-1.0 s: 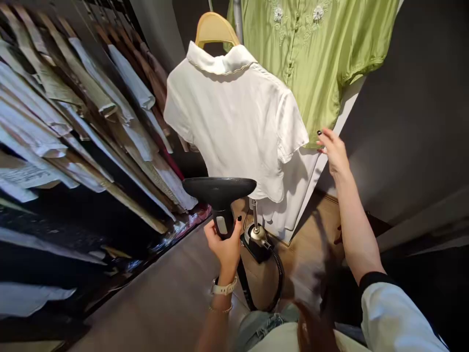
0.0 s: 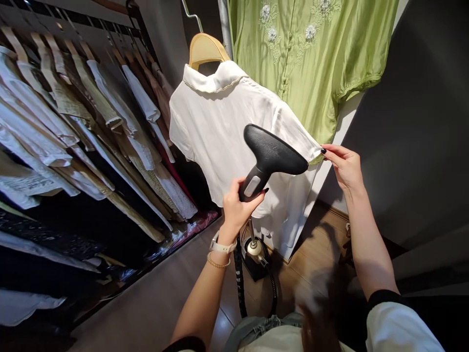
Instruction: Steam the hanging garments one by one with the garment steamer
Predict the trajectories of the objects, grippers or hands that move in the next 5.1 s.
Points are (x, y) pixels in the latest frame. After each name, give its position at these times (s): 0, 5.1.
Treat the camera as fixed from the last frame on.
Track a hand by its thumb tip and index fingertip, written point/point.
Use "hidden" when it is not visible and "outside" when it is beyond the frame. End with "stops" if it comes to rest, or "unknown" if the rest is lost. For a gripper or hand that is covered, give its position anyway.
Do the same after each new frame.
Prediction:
black garment steamer head: (270, 158) (175, 283)
white short-sleeved blouse on wooden hanger: (234, 132) (227, 143)
left hand: (262, 193)/(249, 183) (203, 296)/(185, 306)

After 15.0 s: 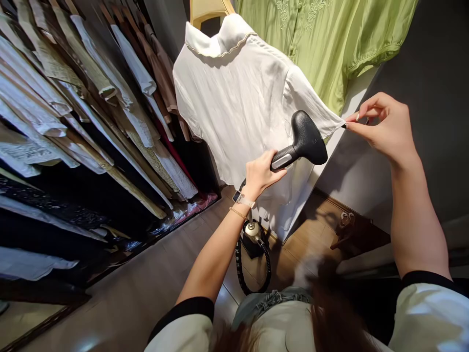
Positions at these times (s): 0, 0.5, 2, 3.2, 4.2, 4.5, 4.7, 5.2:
black garment steamer head: (303, 143) (299, 136) (247, 187) (212, 200) (217, 208) (206, 205) (205, 174) (216, 160)
white short-sleeved blouse on wooden hanger: (242, 108) (238, 105) (242, 115) (242, 115) (238, 107) (229, 104) (222, 107) (215, 111)
left hand: (281, 169)/(277, 154) (274, 165)/(268, 148) (246, 213)/(238, 206) (180, 247)/(192, 217) (189, 174)/(194, 173) (179, 171)/(182, 169) (173, 172)/(178, 170) (165, 168)/(171, 169)
right hand: (345, 126)/(360, 119) (343, 129)/(358, 120) (319, 170)/(325, 167) (186, 232)/(205, 224) (190, 217)/(203, 222) (177, 214)/(194, 219) (180, 189)/(201, 191) (197, 177)/(219, 175)

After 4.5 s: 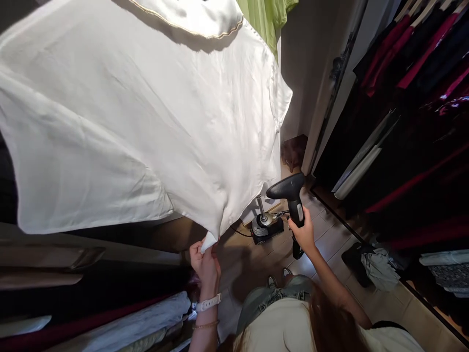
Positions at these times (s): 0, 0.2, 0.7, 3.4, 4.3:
black garment steamer head: (289, 192) (274, 173) (242, 175) (237, 188) (237, 206)
white short-sleeved blouse on wooden hanger: (172, 117) (167, 129) (163, 141) (158, 137) (157, 143)
left hand: (213, 241)/(203, 243) (209, 250)/(201, 249) (198, 261)/(194, 261) (196, 275)/(193, 273) (182, 268)/(178, 266)
right hand: (290, 218)/(295, 207) (278, 201)/(286, 183) (253, 200)/(256, 181) (246, 210)/(251, 204) (247, 224)/(251, 218)

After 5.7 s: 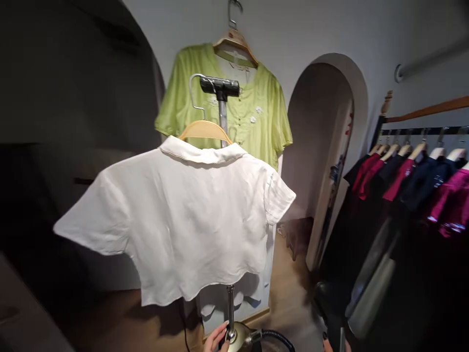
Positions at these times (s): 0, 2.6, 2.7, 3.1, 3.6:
white short-sleeved blouse on wooden hanger: (198, 215) outside outside outside outside

